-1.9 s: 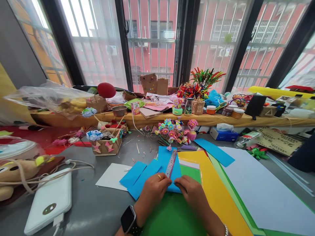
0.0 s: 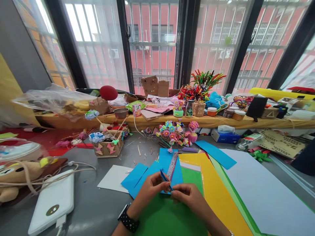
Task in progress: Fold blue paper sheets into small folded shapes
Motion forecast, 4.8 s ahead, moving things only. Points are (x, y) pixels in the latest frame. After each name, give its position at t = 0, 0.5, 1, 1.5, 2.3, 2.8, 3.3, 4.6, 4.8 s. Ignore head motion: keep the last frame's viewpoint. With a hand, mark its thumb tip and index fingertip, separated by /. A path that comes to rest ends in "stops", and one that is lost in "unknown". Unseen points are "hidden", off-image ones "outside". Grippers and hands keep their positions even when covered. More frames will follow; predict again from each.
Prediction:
narrow folded blue paper strip: (167, 181) (143, 170) (128, 166) (126, 169) (122, 176) stops
small blue paper sheet: (133, 176) (133, 176) (133, 176) (137, 174) (155, 188) (168, 185) (170, 182) (138, 154) (138, 154)
left hand: (172, 183)/(169, 182) (144, 162)/(146, 166) (128, 167)/(127, 165) (138, 172)/(135, 165) (158, 180)/(156, 183) (165, 185)/(161, 183) (163, 177)/(160, 183) (136, 163)/(135, 164) (137, 160)/(135, 166)
right hand: (171, 192)/(170, 196) (175, 185)/(173, 187) (180, 190)/(173, 189) (180, 190)/(174, 189) (175, 184)/(173, 186) (178, 182)/(180, 186) (178, 182)/(179, 184) (177, 182)/(174, 184) (177, 182)/(173, 185)

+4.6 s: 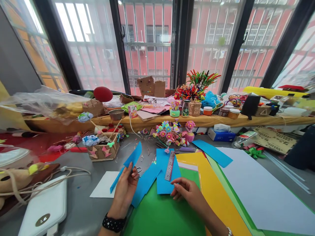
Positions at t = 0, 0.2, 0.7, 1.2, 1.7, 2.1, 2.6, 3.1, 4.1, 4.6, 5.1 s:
small blue paper sheet: (133, 156) (133, 156) (149, 169) (152, 169) (158, 185) (159, 191) (158, 190) stops
large blue paper sheet: (168, 171) (168, 171) (170, 169) (188, 155) (186, 176) (184, 180) stops
long blue paper sheet: (213, 153) (213, 153) (213, 153) (213, 153) (213, 153) (213, 153) (227, 145) (244, 136) hidden hidden hidden
pink ruler: (170, 166) (170, 166) (171, 163) (176, 160) (181, 158) stops
left hand: (132, 165)/(131, 167) (133, 163)/(131, 168) (145, 167)/(141, 172) (147, 171)/(146, 171) (151, 172)/(151, 176) (154, 175)/(154, 181) (152, 177)/(153, 173) (151, 174)/(151, 169) unknown
right hand: (174, 183)/(171, 185) (174, 183)/(171, 186) (177, 193)/(170, 183) (206, 163)/(205, 162) (205, 171)/(206, 174) (207, 170)/(209, 176) unknown

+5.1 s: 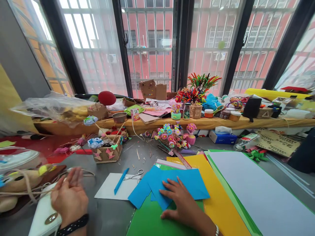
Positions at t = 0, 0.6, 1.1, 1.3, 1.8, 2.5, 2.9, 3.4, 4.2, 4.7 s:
small blue paper sheet: (160, 189) (162, 185) (163, 185) (163, 177) (163, 178) (159, 178) (172, 203) (171, 203) stops
left hand: (70, 173)/(72, 167) (155, 177)/(157, 174) (162, 190)/(163, 184) (158, 174)/(156, 165) (165, 181)/(160, 189) (165, 180)/(159, 189) (174, 194)/(163, 206) (173, 193)/(170, 198) (173, 194)/(169, 201) (173, 194)/(171, 201)
right hand: (161, 219)/(158, 192) (168, 191)/(165, 192) (167, 197)/(163, 191) (173, 183)/(168, 181) (170, 187)/(166, 173) (168, 194)/(162, 185) (170, 183)/(170, 184) (170, 183)/(170, 187) (171, 184)/(172, 189) (170, 184)/(173, 189)

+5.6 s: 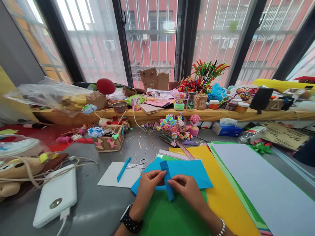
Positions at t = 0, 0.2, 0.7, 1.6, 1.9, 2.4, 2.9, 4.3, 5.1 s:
small blue paper sheet: (167, 180) (168, 181) (168, 181) (167, 177) (167, 177) (170, 179) (172, 187) (170, 178) (171, 181)
left hand: (167, 172)/(166, 178) (167, 172)/(167, 177) (167, 171)/(166, 178) (167, 172)/(163, 184) (168, 173)/(163, 184) (168, 178)/(168, 177) (172, 185)/(171, 189) (165, 172)/(163, 181) (170, 181)/(171, 182)
right hand: (168, 181)/(168, 185) (168, 180)/(169, 188) (168, 180)/(171, 189) (168, 180)/(171, 186) (169, 179)/(173, 187) (175, 178)/(175, 183) (173, 186)/(173, 190) (173, 175)/(174, 182) (174, 179)/(172, 183)

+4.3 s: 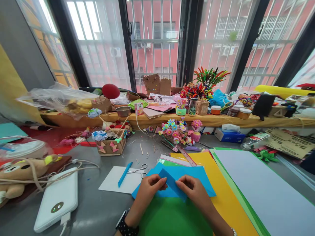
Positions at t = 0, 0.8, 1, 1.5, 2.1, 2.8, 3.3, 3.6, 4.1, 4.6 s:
small blue paper sheet: (172, 184) (173, 187) (172, 188) (172, 179) (170, 177) (173, 188) (182, 173) (172, 190) (171, 180) (174, 184)
left hand: (167, 178)/(165, 187) (172, 187)/(173, 188) (172, 187)/(172, 190) (163, 179)/(164, 181) (162, 179)/(162, 180) (170, 187)/(172, 190) (154, 173)/(157, 172) (171, 190)/(171, 191) (164, 183)/(166, 185) (166, 185)/(169, 185)
right hand: (175, 181)/(177, 188) (177, 185)/(174, 189) (175, 186)/(172, 190) (183, 177)/(180, 180) (188, 174)/(184, 171) (177, 187)/(175, 190) (188, 175)/(186, 178) (176, 186)/(174, 191) (191, 174)/(185, 174) (180, 181)/(179, 186)

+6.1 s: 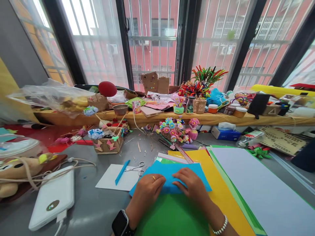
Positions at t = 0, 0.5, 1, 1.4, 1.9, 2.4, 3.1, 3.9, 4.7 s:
small blue paper sheet: (168, 183) (170, 174) (171, 175) (169, 181) (167, 175) (168, 173) (169, 178) (167, 177) (168, 181)
left hand: (164, 181)/(167, 182) (156, 174)/(159, 170) (162, 179)/(164, 180) (164, 182)/(168, 183) (157, 175)/(159, 171) (159, 177)/(162, 177) (161, 179)/(164, 179) (159, 173)/(158, 177) (166, 185)/(169, 175)
right hand: (175, 179)/(173, 177) (179, 175)/(177, 178) (182, 173)/(177, 174) (173, 180)/(170, 182) (178, 176)/(173, 178) (183, 172)/(177, 170) (176, 177)/(173, 180) (176, 176)/(173, 180) (172, 178)/(174, 189)

